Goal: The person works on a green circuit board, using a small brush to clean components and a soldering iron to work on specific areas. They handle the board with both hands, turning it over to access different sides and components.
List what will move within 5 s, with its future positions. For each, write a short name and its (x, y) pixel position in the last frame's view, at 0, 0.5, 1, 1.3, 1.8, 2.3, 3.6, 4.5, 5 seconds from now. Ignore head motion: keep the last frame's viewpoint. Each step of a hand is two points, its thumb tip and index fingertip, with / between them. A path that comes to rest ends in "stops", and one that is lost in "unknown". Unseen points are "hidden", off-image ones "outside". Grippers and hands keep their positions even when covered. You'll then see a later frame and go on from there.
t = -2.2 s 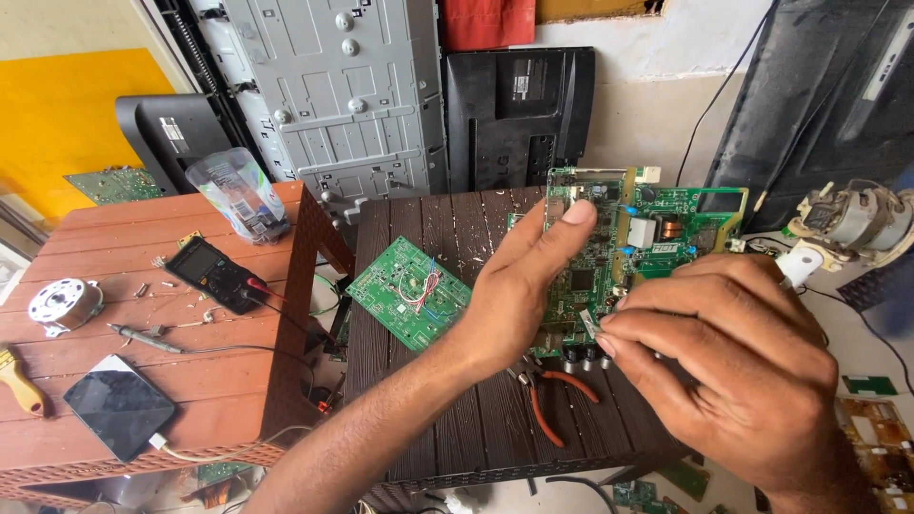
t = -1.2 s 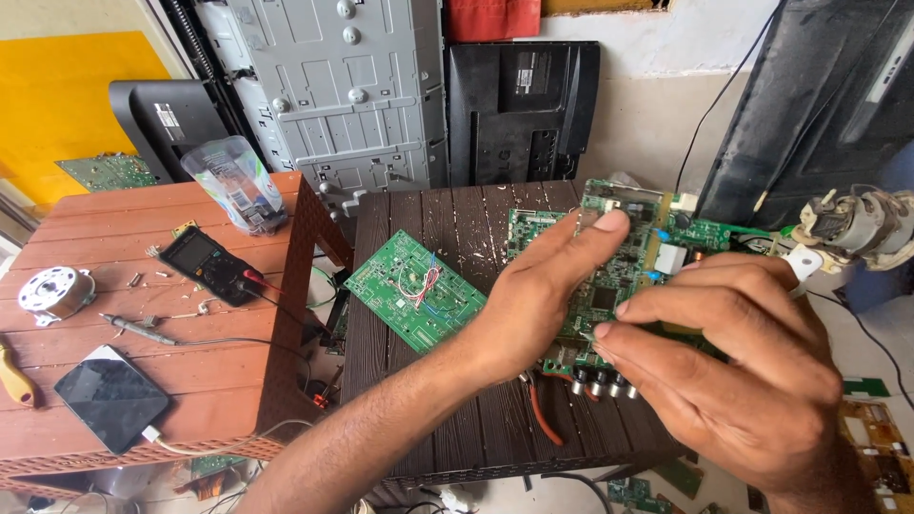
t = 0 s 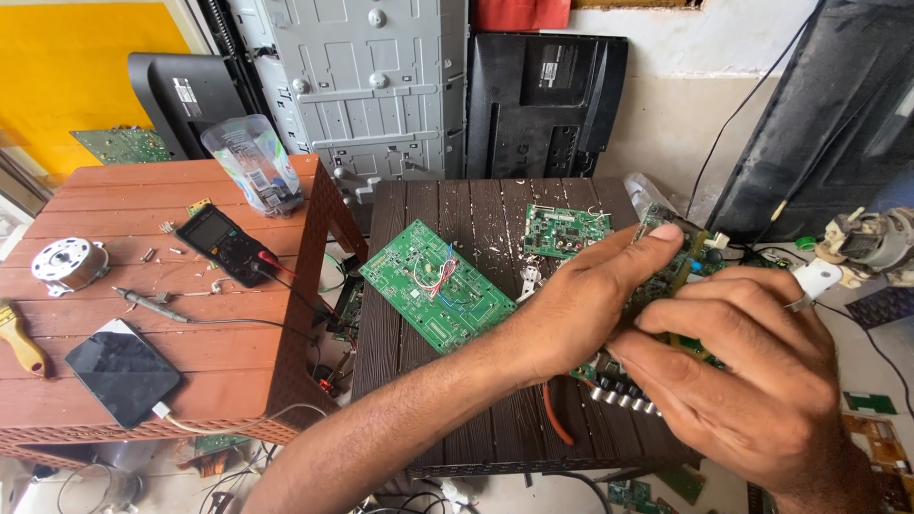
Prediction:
green circuit board with yellow stripe and AV jacks: (663, 307) (661, 330) (645, 327) (636, 322) (638, 317) (640, 354) (762, 293) (759, 289) (753, 276)
small metal coaxial antenna connector: hidden hidden hidden hidden (587, 346) (582, 351) (706, 268) (711, 277) (706, 284)
left hand: (671, 225)/(654, 279) (692, 252)/(712, 289) (689, 256)/(707, 269) (688, 256)/(665, 252) (644, 208)/(675, 229) (629, 194)/(683, 228) (694, 312)/(726, 288) (717, 297)/(724, 270) (703, 298)/(722, 263)
right hand: (622, 331)/(629, 344) (599, 335)/(619, 347) (604, 328)/(606, 340) (608, 323)/(612, 352) (599, 327)/(619, 325) (593, 337)/(630, 297) (735, 263)/(758, 253) (751, 277)/(750, 283) (737, 274)/(749, 289)

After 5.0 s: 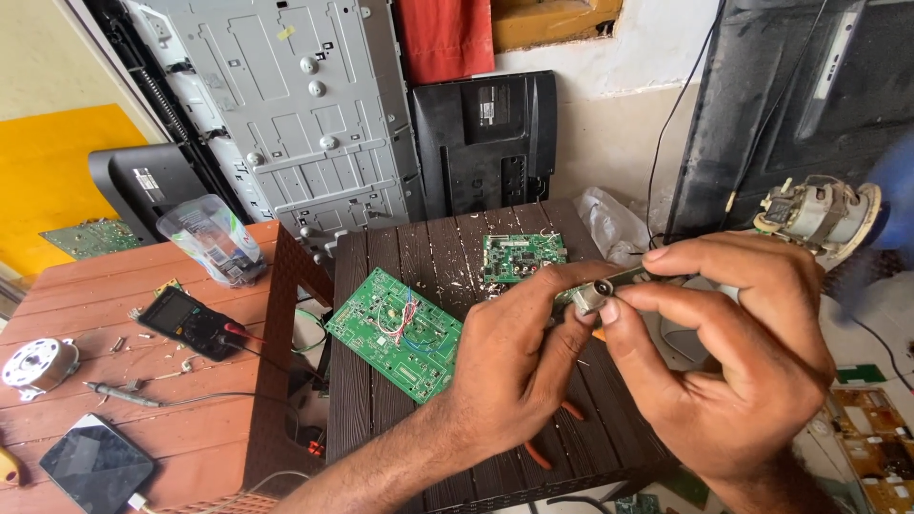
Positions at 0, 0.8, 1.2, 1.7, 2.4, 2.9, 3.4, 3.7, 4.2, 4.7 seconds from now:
green circuit board with yellow stripe and AV jacks: (628, 281) (622, 282) (611, 306) (627, 314) (604, 307) (564, 312) (561, 301) (582, 310) (592, 312) (597, 319)
small metal coaxial antenna connector: (593, 294) (584, 331) (569, 328) (574, 324) (555, 280) (536, 281) (524, 287) (545, 294) (558, 301) (565, 313)
left hand: (587, 309)/(606, 272) (569, 322)/(612, 285) (571, 329)/(595, 293) (579, 341)/(594, 296) (577, 307)/(562, 297) (557, 311)/(549, 309) (538, 314)/(537, 292) (570, 320)/(557, 310) (578, 329)/(578, 305) (579, 343)/(584, 310)
right hand: (615, 281)/(629, 292) (617, 304)/(620, 311) (593, 317)/(612, 326) (599, 323)/(624, 300) (598, 303)/(600, 285) (578, 301)/(575, 284) (589, 301)/(571, 295) (592, 307)/(577, 295) (603, 315)/(588, 306) (603, 321)/(589, 320)

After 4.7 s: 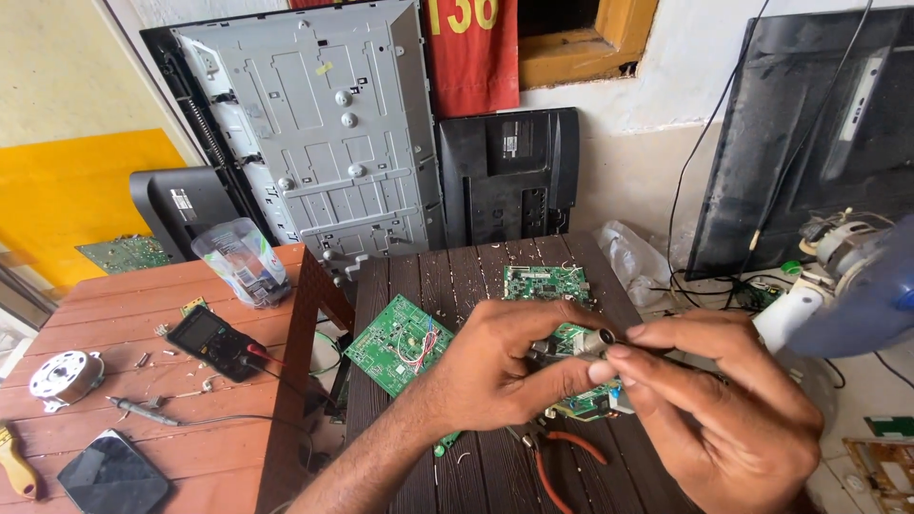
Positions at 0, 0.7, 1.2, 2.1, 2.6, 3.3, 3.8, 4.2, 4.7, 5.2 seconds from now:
green circuit board with yellow stripe and AV jacks: (626, 350) (630, 361) (643, 378) (633, 385) (621, 393) (625, 389) (646, 412) (666, 420) stops
small metal coaxial antenna connector: (594, 343) (598, 352) (603, 369) (599, 377) (581, 377) (590, 376) (610, 409) (635, 416) stops
left hand: (609, 373)/(612, 340) (606, 387)/(612, 356) (605, 398)/(622, 355) (610, 402)/(623, 364) (598, 398)/(609, 359) (611, 388)/(601, 351) (641, 439)/(633, 387) (650, 438)/(649, 397) stops
right hand: (631, 352)/(618, 351) (626, 377)/(621, 361) (633, 383)/(628, 378) (632, 390)/(627, 382) (615, 403)/(619, 384) (636, 391)/(640, 379) (643, 416)/(660, 415) (672, 425)/(678, 408) (664, 429)/(665, 422) (656, 432)/(660, 426)

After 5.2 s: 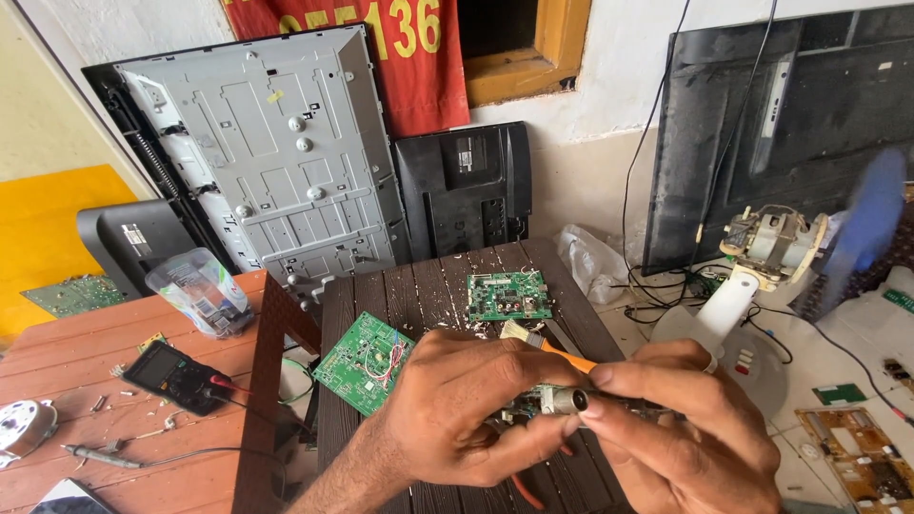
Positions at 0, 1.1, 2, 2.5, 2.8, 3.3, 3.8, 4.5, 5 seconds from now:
green circuit board with yellow stripe and AV jacks: (593, 404) (591, 408) (591, 398) (585, 404) (582, 403) (577, 398) (577, 394) (563, 383) (551, 366)
small metal coaxial antenna connector: (564, 401) (561, 405) (561, 383) (553, 383) (551, 384) (549, 375) (549, 371) (529, 351) (517, 338)
left hand: (576, 415)/(574, 380) (573, 429)/(571, 383) (570, 406)/(565, 366) (557, 412)/(553, 371) (562, 409)/(543, 379) (567, 396)/(509, 389) (571, 392)/(519, 380) (555, 367)/(496, 366) (532, 361)/(509, 343)
right hand: (592, 411)/(591, 404) (588, 412)/(581, 403) (588, 410)/(581, 378) (572, 416)/(569, 372) (569, 414)/(571, 370) (572, 404)/(570, 366) (570, 411)/(576, 369) (550, 387)/(555, 354) (561, 377)/(555, 341)

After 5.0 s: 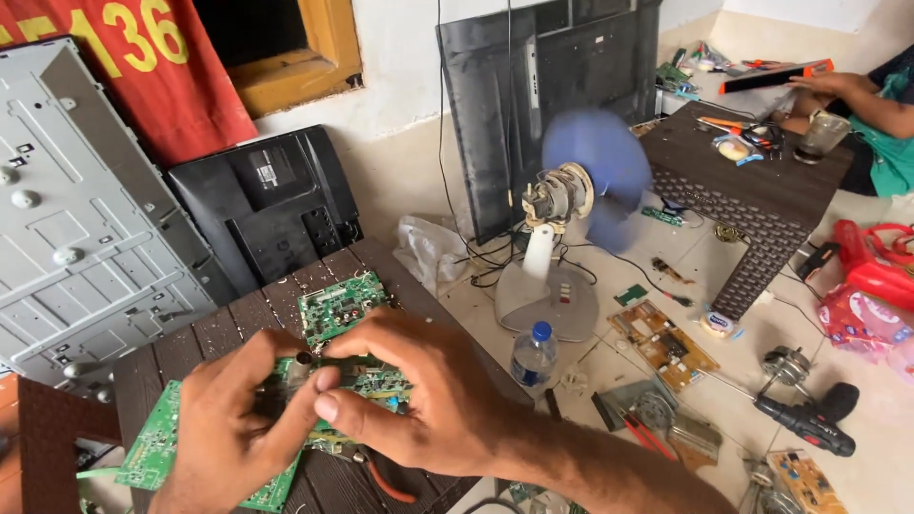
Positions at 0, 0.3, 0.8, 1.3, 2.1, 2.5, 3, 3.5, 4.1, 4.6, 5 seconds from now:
green circuit board with yellow stripe and AV jacks: (343, 383) (330, 373) (371, 424) (370, 378) (374, 361) (385, 373) (379, 366) (381, 354) (388, 329) (399, 304) (402, 306)
small metal coaxial antenna connector: (299, 368) (275, 366) (319, 411) (313, 349) (312, 330) (305, 351) (298, 344) hidden hidden hidden hidden
left hand: (335, 380)/(309, 370) (312, 368)/(285, 371) (352, 415)/(340, 394) (343, 364)/(329, 320) (337, 356)/(302, 305) (336, 377)/(318, 335) (336, 357)/(305, 314) (333, 353)/(290, 359) (331, 340)/(333, 332) (335, 327)/(335, 321) (345, 323)/(337, 320)
right hand: (325, 400)/(328, 360) (369, 381)/(337, 313) (336, 379)/(326, 477) (347, 364)/(326, 395) (361, 338)/(362, 368) (371, 344)/(369, 369) (400, 327)/(365, 346) (366, 301)/(351, 306) (397, 277)/(400, 262) (399, 264)/(423, 245) (402, 273)/(435, 251)

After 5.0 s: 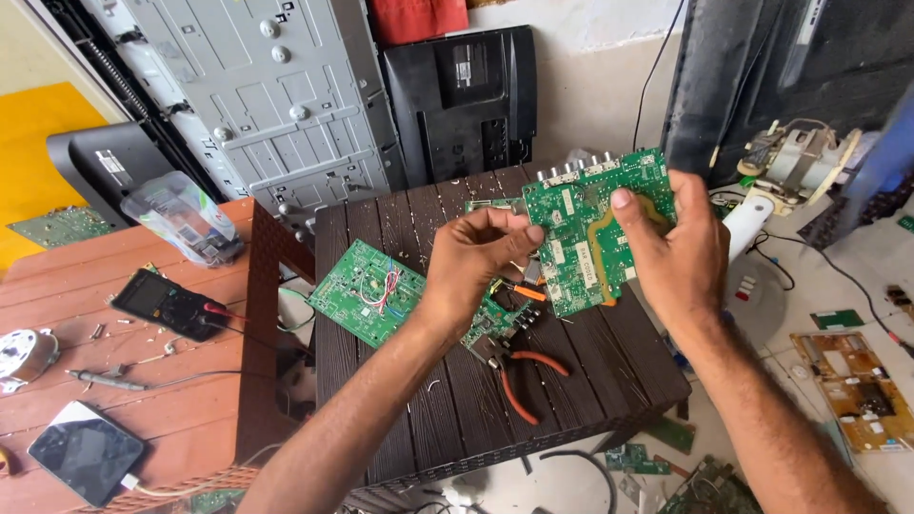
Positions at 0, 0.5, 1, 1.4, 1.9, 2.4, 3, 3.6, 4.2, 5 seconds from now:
green circuit board with yellow stripe and AV jacks: (603, 233) (608, 288) (620, 325) (613, 337) (613, 340) (598, 323) (595, 321) (594, 315) stops
left hand: (544, 231)/(529, 226) (550, 278)/(543, 275) (570, 302)/(564, 302) (564, 309)/(559, 316) (560, 310)/(561, 313) (558, 287)/(557, 287) (558, 287)/(557, 285) (553, 282)/(560, 270) (553, 279)/(545, 268) (556, 274)/(546, 260)
right hand: (618, 197)/(657, 184) (619, 264)/(657, 262) (642, 303)/(681, 285) (640, 319)/(689, 357) (594, 286)/(597, 265) (586, 280)/(591, 271) (577, 274)/(582, 264) (589, 274)/(594, 253) (590, 273)/(597, 249) (600, 263)/(596, 241)

